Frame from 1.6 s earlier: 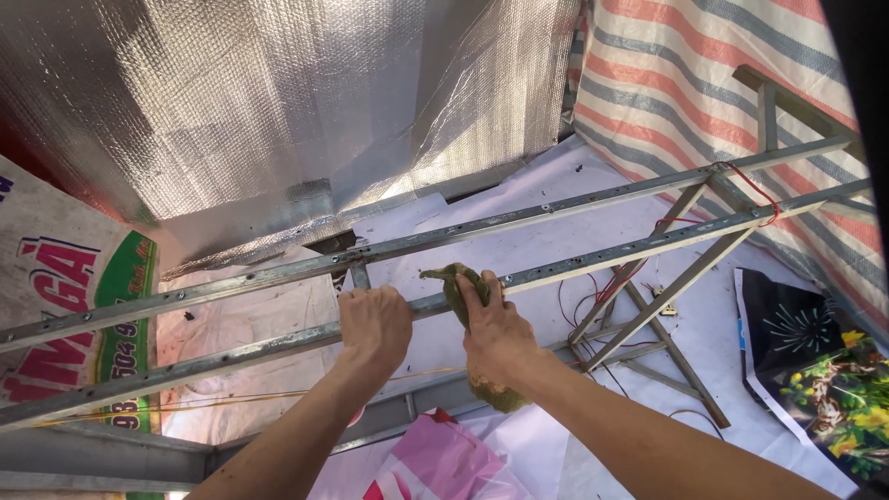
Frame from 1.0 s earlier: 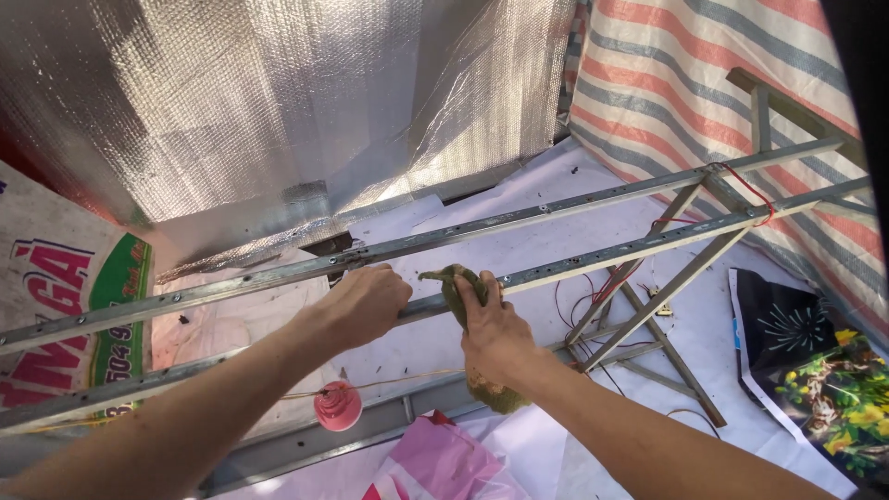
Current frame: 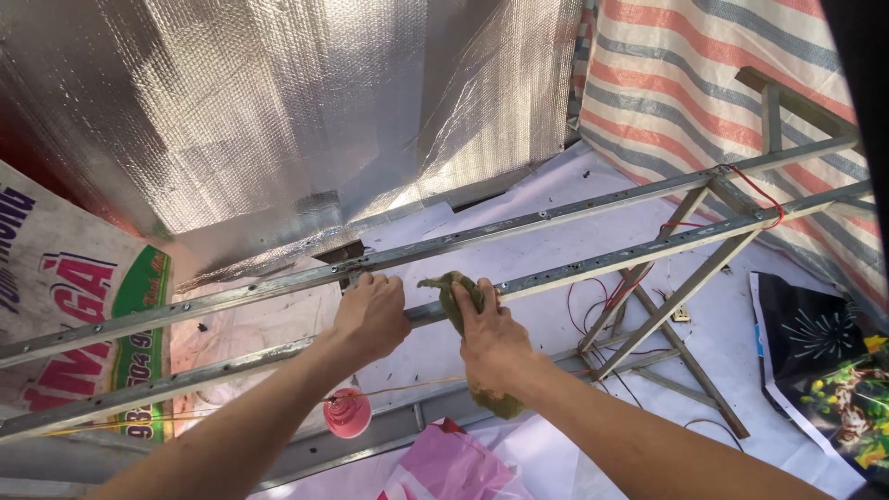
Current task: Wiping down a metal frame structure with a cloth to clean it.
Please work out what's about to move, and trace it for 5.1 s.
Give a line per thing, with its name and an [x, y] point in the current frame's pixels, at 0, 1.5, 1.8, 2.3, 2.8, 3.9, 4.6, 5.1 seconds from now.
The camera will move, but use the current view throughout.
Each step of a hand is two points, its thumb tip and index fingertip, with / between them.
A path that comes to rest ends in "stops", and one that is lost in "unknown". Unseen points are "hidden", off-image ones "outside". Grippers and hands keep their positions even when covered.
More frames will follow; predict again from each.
green and tan cleaning cloth: [469, 331] [471, 347] [467, 336] [438, 329] [367, 339] [239, 362] [231, 363] [287, 352]
left hand: [401, 320]/[391, 304] [388, 385]/[359, 305] [384, 377]/[357, 298] [369, 363]/[352, 279] [280, 362]/[258, 294] [234, 352]/[223, 307] [231, 346]/[219, 299] [236, 359]/[215, 292]
right hand: [467, 338]/[459, 286] [466, 346]/[454, 287] [459, 336]/[448, 277] [430, 319]/[426, 264] [362, 320]/[378, 268] [223, 374]/[232, 302] [231, 386]/[226, 306] [286, 358]/[283, 289]

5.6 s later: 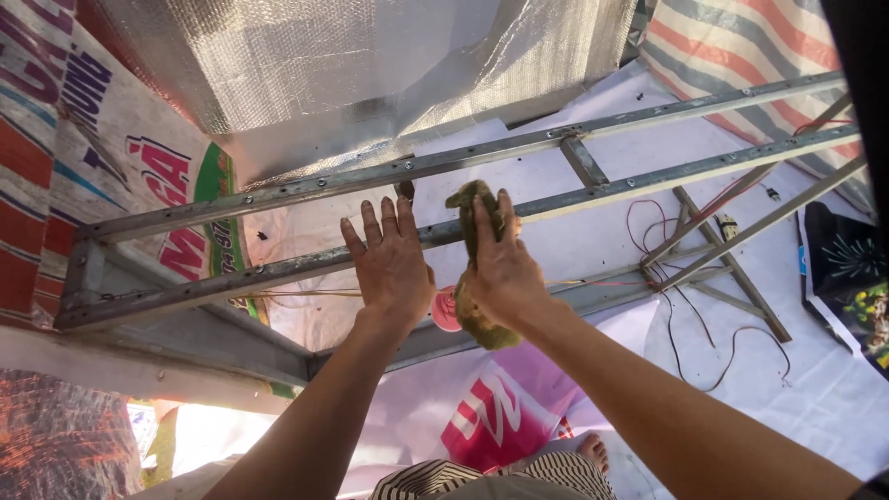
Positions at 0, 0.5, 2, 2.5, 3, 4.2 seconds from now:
green and tan cleaning cloth: [478, 264] [459, 273] [446, 262] [436, 262] [432, 265] [430, 274]
left hand: [420, 269]/[401, 201] [484, 237]/[475, 207] [408, 220]/[415, 197] [393, 218]/[402, 204] [391, 219]/[396, 204] [411, 232]/[400, 218]
right hand: [481, 267]/[480, 199] [461, 258]/[488, 178] unknown

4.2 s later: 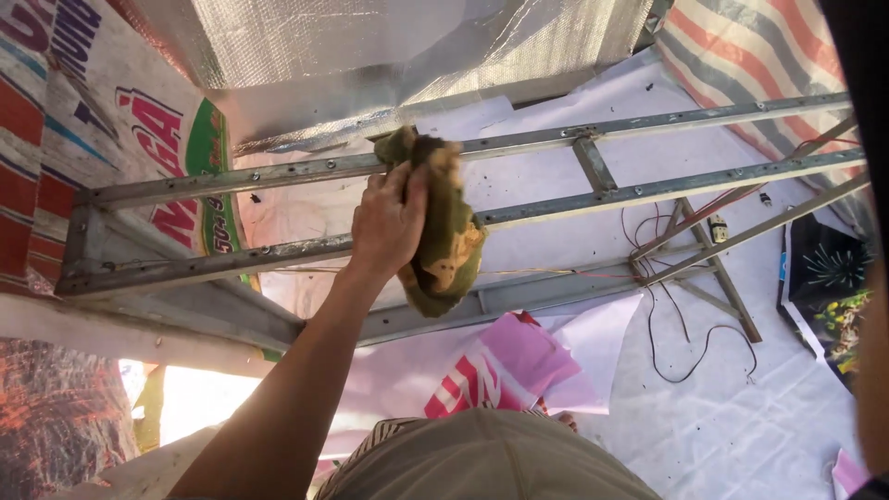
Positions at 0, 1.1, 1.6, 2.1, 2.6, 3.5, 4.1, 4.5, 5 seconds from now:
green and tan cleaning cloth: [438, 225] [217, 254] [115, 289] [63, 297] [206, 254] [489, 189] [507, 181] [494, 192] [497, 191]
left hand: [422, 179]/[411, 166] [228, 275]/[202, 238] [119, 290]/[81, 280] [82, 305]/[39, 291] [248, 265]/[212, 246] [529, 220]/[522, 176] [545, 219]/[548, 168] [542, 256]/[537, 177] [544, 213]/[547, 168]
right hand: [583, 150]/[579, 56] [270, 314]/[245, 236] [273, 334]/[220, 264] [273, 337]/[207, 268] [300, 322]/[263, 239] [513, 259]/[535, 165] [562, 267]/[564, 181] [556, 267]/[559, 201] [564, 261]/[582, 196]

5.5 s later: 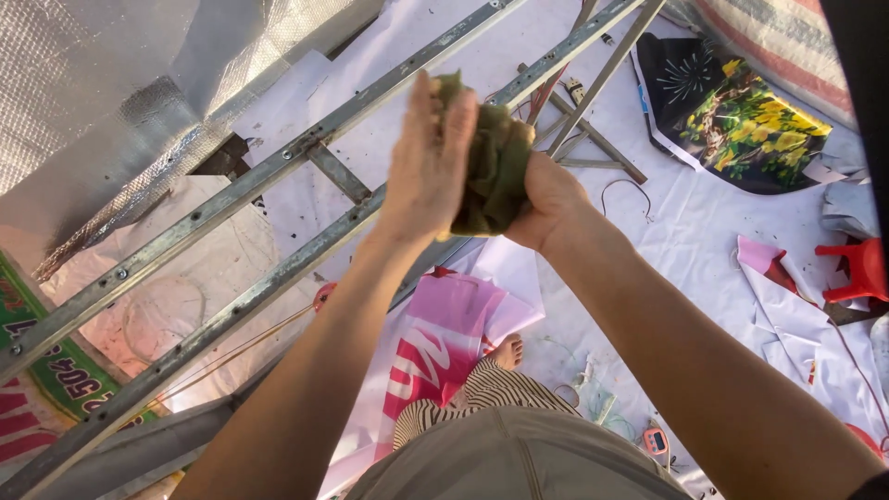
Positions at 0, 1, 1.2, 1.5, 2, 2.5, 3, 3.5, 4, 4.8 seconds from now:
green and tan cleaning cloth: [483, 164] [496, 128] [567, 245] [592, 317] [594, 245] [628, 161] [662, 79] [736, 6] outside outside
left hand: [462, 103]/[424, 68] [399, 157]/[383, 168] [395, 156]/[382, 166] [365, 166]/[357, 176] [352, 173]/[348, 184] [365, 161]/[355, 180] [355, 145]/[345, 144] [679, 4]/outside [667, 19]/outside [647, 18]/outside
right hand: [493, 138]/[492, 112] [514, 163]/[508, 147] [580, 241]/[578, 238] [601, 297]/[599, 294] [610, 223]/[604, 222] [659, 154]/[642, 142] [701, 51]/[673, 67] outside outside outside

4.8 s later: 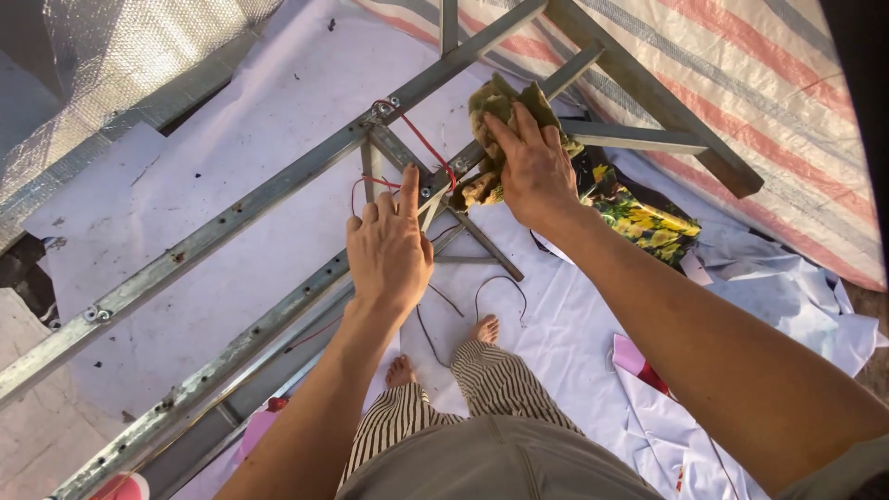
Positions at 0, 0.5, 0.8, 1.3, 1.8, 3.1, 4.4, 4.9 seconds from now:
green and tan cleaning cloth: [503, 136] [536, 157] [536, 118] [524, 172] [547, 180] [508, 172] [560, 103] [629, 147]
left hand: [417, 238]/[408, 167] [411, 254]/[382, 193] [459, 196]/[432, 126] [456, 189]/[445, 155] [437, 181]/[430, 166] [422, 178]/[411, 161] [419, 192]/[408, 168] [419, 192]/[406, 171]
right hand: [512, 163]/[485, 114] [548, 211]/[533, 184] [538, 152]/[552, 93] [505, 191]/[519, 159] [521, 207]/[526, 157] [468, 198]/[480, 155] [561, 124]/[586, 77] [629, 157]/[639, 148]

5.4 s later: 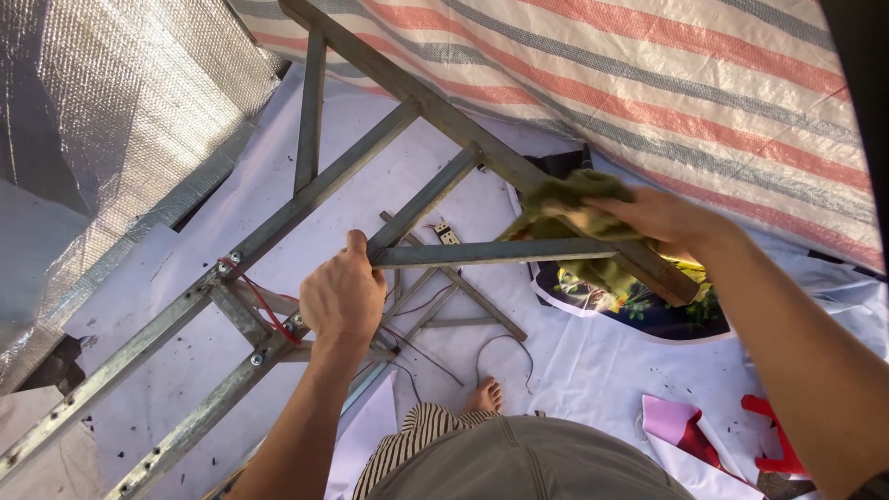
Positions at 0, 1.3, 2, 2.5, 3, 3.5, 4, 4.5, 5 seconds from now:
green and tan cleaning cloth: [576, 225] [595, 243] [708, 325] [568, 229] [581, 238] [647, 276] [509, 153] [421, 211] [420, 221]
left hand: [373, 265]/[354, 255] [369, 274]/[356, 260] [371, 265]/[352, 265] [374, 273]/[361, 258] [379, 271]/[364, 256] [380, 265]/[362, 263] [378, 265]/[364, 257] [361, 249]/[360, 233] [360, 237]/[362, 243]
right hand: [595, 209]/[586, 207] [582, 275]/[611, 230] [722, 315]/[694, 291] [589, 276]/[608, 207] [604, 275]/[605, 223] [660, 311]/[643, 261] [552, 244]/[547, 147] [465, 278]/[462, 225] [453, 273]/[455, 235]

